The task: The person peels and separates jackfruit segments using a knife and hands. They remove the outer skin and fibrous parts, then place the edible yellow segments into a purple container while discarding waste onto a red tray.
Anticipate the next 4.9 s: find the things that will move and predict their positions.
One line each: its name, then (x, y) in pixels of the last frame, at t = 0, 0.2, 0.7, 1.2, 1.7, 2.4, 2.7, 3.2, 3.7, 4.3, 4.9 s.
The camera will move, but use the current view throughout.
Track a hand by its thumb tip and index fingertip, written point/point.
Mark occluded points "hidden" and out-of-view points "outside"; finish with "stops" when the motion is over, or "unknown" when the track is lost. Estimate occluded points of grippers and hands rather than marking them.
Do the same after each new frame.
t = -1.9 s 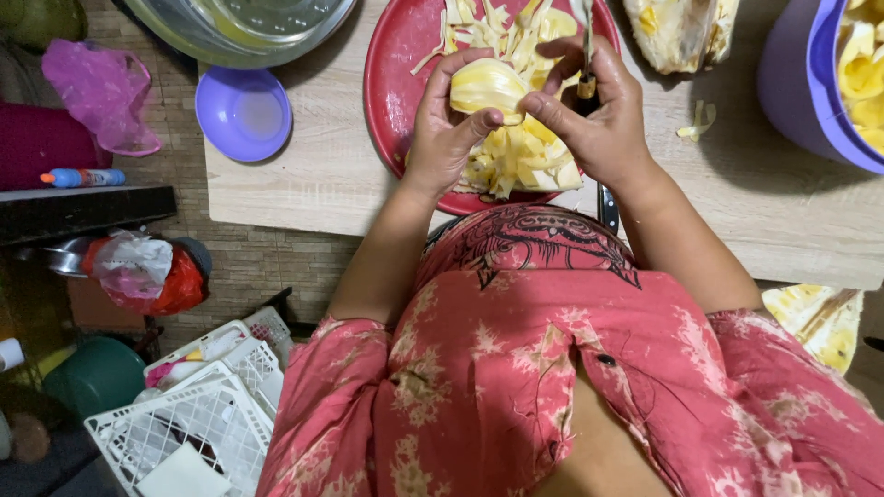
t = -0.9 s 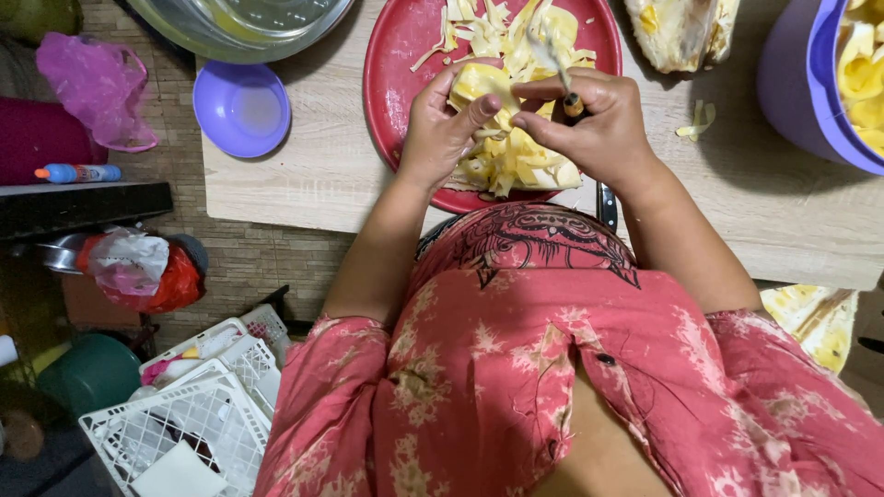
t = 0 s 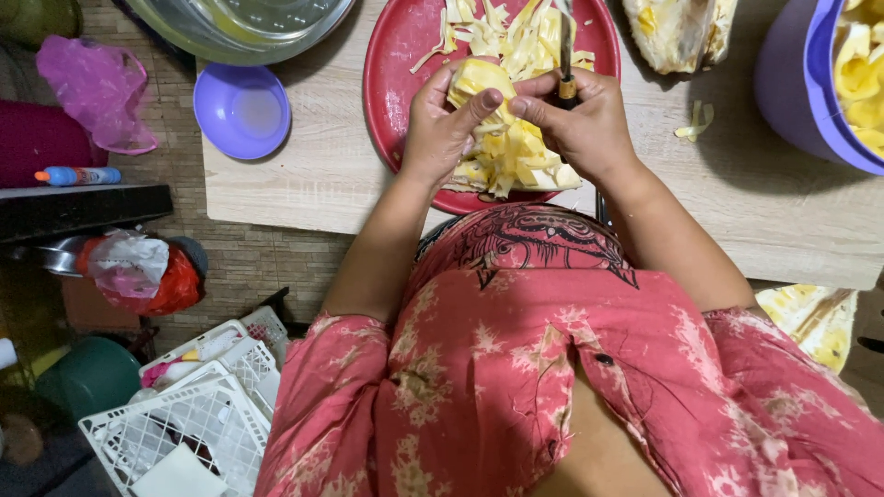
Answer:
small knife with yellow-banded black handle: (566, 62) (543, 74) (568, 12) (539, 54) (553, 50) (564, 10) (547, 40) (567, 46) (515, 58) (564, 28) (536, 49)
yellow jackfruit segment: (482, 90) (487, 97) (490, 96) (474, 64) (487, 59) (485, 87) (469, 53) (497, 64) (474, 69) (445, 42) (468, 66)
left hand: (492, 95)/(486, 65) (504, 99)/(495, 73) (486, 107)/(490, 65) (480, 73)/(484, 33) (493, 70)/(499, 30) (469, 89)/(491, 46) (477, 45)/(466, 20) (480, 56)/(501, 37) (490, 89)/(457, 4) (443, 53)/outside (473, 86)/(473, 33)
right hand: (511, 102)/(521, 95) (529, 94)/(538, 105) (529, 34)/(542, 9) (513, 72)/(510, 57) (518, 67)/(515, 61) (541, 18)/(538, 22) (484, 71)/(508, 52) (524, 40)/(530, 54) (484, 66)/(490, 59) (536, 56)/(525, 36) (493, 59)/(497, 58)

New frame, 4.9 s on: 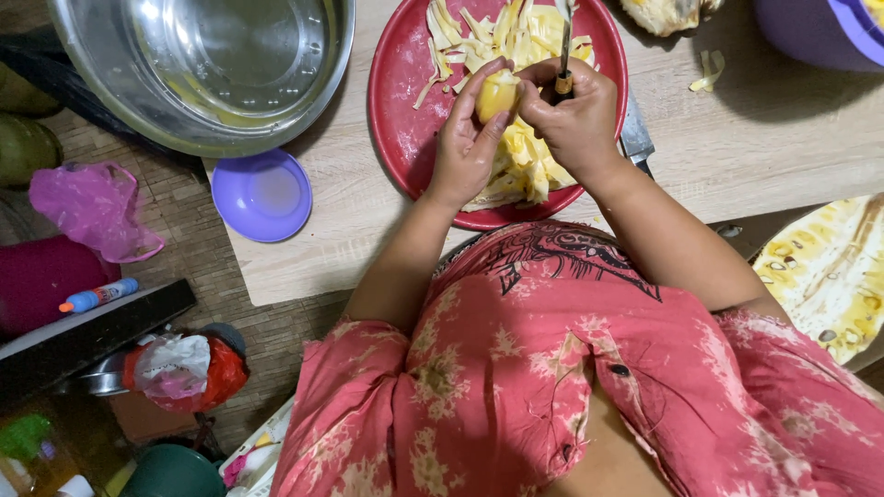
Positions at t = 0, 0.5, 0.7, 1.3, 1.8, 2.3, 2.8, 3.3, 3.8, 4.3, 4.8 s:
small knife with yellow-banded black handle: (565, 61) (502, 112) (503, 111) (508, 97) (508, 80) (515, 61) (546, 39) (552, 45) (550, 60) (574, 42) (610, 102)
yellow jackfruit segment: (497, 97) (479, 93) (483, 93) (483, 104) (490, 97) (500, 96) (429, 80) (471, 75) (512, 79) (498, 111) (549, 135)
left hand: (506, 114)/(495, 64) (486, 125)/(479, 75) (482, 136)/(476, 72) (483, 116)/(465, 70) (499, 107)/(477, 70) (515, 101)/(498, 68) (422, 84)/(420, 43) (460, 87)/(450, 44) (532, 92)/(501, 39) (502, 118)/(477, 79) (563, 129)/(518, 104)
right hand: (521, 83)/(525, 81) (512, 125)/(504, 77) (512, 124)/(503, 67) (519, 113)/(509, 77) (521, 99)/(510, 77) (528, 77)/(534, 80) (549, 44)/(554, 51) (521, 71)/(515, 46) (545, 78)/(554, 75) (577, 79)/(559, 60) (590, 129)/(583, 121)

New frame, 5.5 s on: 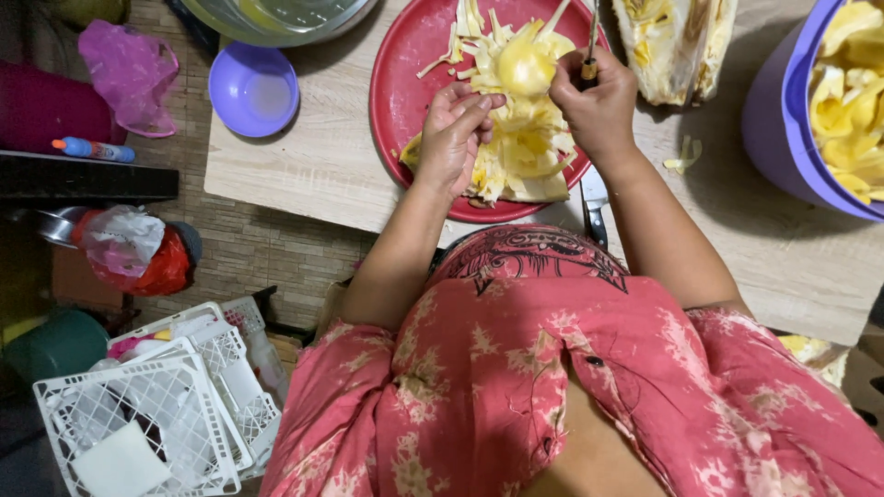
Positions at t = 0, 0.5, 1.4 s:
yellow jackfruit segment: (526, 66) (525, 88) (510, 109)
left hand: (487, 104)/(469, 90) (503, 75)/(496, 62) (501, 98)/(486, 78)
right hand: (557, 68)/(561, 80) (557, 94)/(556, 94) (542, 97)/(568, 108)

